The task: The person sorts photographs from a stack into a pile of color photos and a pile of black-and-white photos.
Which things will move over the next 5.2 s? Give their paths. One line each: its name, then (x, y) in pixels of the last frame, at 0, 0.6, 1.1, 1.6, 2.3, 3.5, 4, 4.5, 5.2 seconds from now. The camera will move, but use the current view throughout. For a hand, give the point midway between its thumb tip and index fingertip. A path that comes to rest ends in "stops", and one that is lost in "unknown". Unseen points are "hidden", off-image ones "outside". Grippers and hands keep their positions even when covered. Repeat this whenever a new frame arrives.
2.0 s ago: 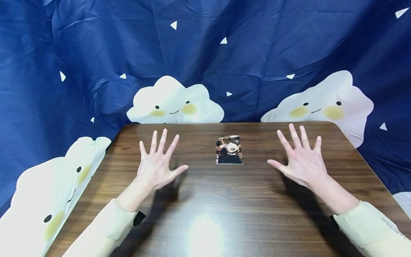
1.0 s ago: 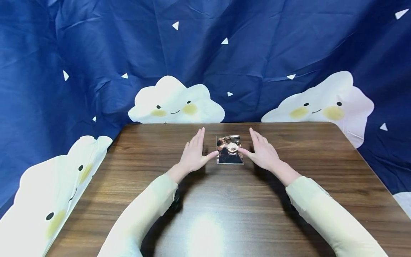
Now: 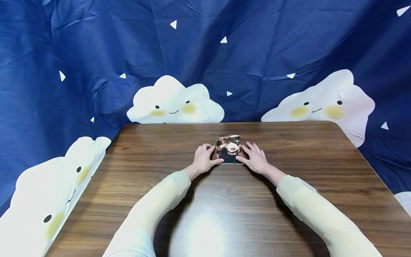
color photo of a couple: (229, 149) (229, 148) (229, 147) (229, 145) (216, 138) (185, 146) (184, 148) stops
left hand: (224, 152) (225, 151) (225, 150) (224, 147) (210, 141) (179, 150) (179, 152) (180, 153) (200, 144)

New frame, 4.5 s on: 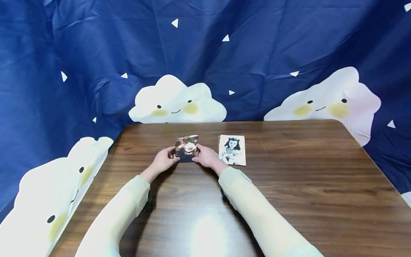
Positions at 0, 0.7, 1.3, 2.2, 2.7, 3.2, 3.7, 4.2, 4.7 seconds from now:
black-and-white photo of a long-haired woman: (232, 150) (232, 150) (232, 150) (232, 150) (232, 148) (231, 146) (231, 145) (235, 140) (248, 137)
left hand: (182, 153) (202, 143) (223, 150) (226, 154) (226, 153) (225, 152) (225, 151) (229, 146) (241, 145)
right hand: (199, 151) (231, 145) (251, 151) (246, 154) (246, 151) (247, 149) (248, 149) (253, 144) (266, 142)

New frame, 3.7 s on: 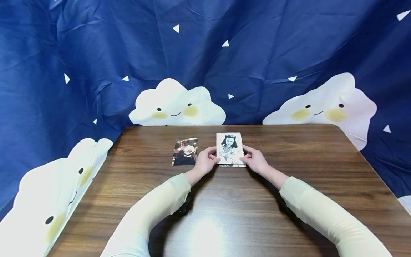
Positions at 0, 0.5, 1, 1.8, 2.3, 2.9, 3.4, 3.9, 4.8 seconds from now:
black-and-white photo of a long-haired woman: (230, 148) (234, 143) (247, 140) (268, 143) (268, 150) stops
left hand: (224, 153) (228, 148) (240, 147) (260, 150) (262, 156) (263, 159) (263, 151) (235, 151) (225, 156)
right hand: (247, 152) (251, 147) (264, 145) (284, 148) (284, 153) (284, 155) (278, 145) (262, 143) (248, 153)

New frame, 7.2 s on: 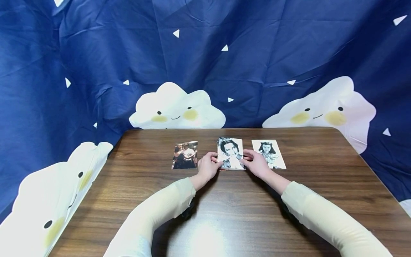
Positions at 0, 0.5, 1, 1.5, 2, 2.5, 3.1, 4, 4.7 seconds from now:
black-and-white close-up portrait photo: (231, 153) (231, 152) (232, 149) (234, 146) (243, 144) (260, 143) (270, 150) (267, 154) (268, 154)
left hand: (225, 158) (225, 159) (227, 156) (228, 154) (237, 151) (253, 151) (263, 156) (263, 162) (265, 162)
right hand: (247, 155) (247, 154) (248, 152) (250, 151) (260, 147) (277, 148) (285, 154) (283, 158) (284, 157)

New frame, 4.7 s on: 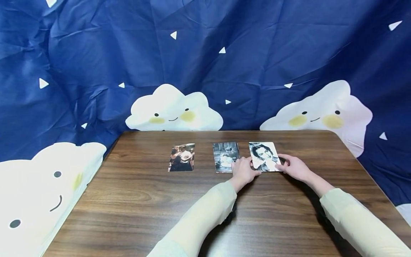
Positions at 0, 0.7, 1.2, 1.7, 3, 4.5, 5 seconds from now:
left hand: (262, 165) (261, 161) (243, 154) (218, 158) stops
right hand: (281, 160) (281, 159) (267, 150) (246, 156) (242, 161) stops

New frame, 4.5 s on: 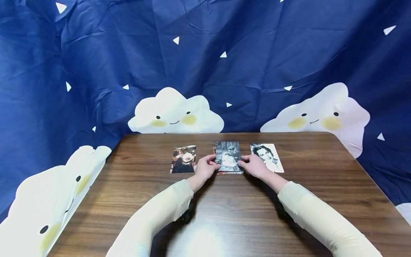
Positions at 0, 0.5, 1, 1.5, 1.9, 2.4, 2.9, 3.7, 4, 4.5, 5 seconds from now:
black-and-white photo of a white dress scene: (229, 156) (228, 155) (232, 148) (251, 149) (265, 152) (267, 157) stops
left hand: (223, 160) (222, 159) (226, 156) (245, 156) (258, 158) (262, 164) (263, 168) (259, 167) (260, 167) (258, 159) (223, 158)
right hand: (244, 158) (244, 159) (249, 152) (268, 152) (282, 155) (284, 159) (282, 162) (282, 166) (283, 165) (273, 157) (248, 157)

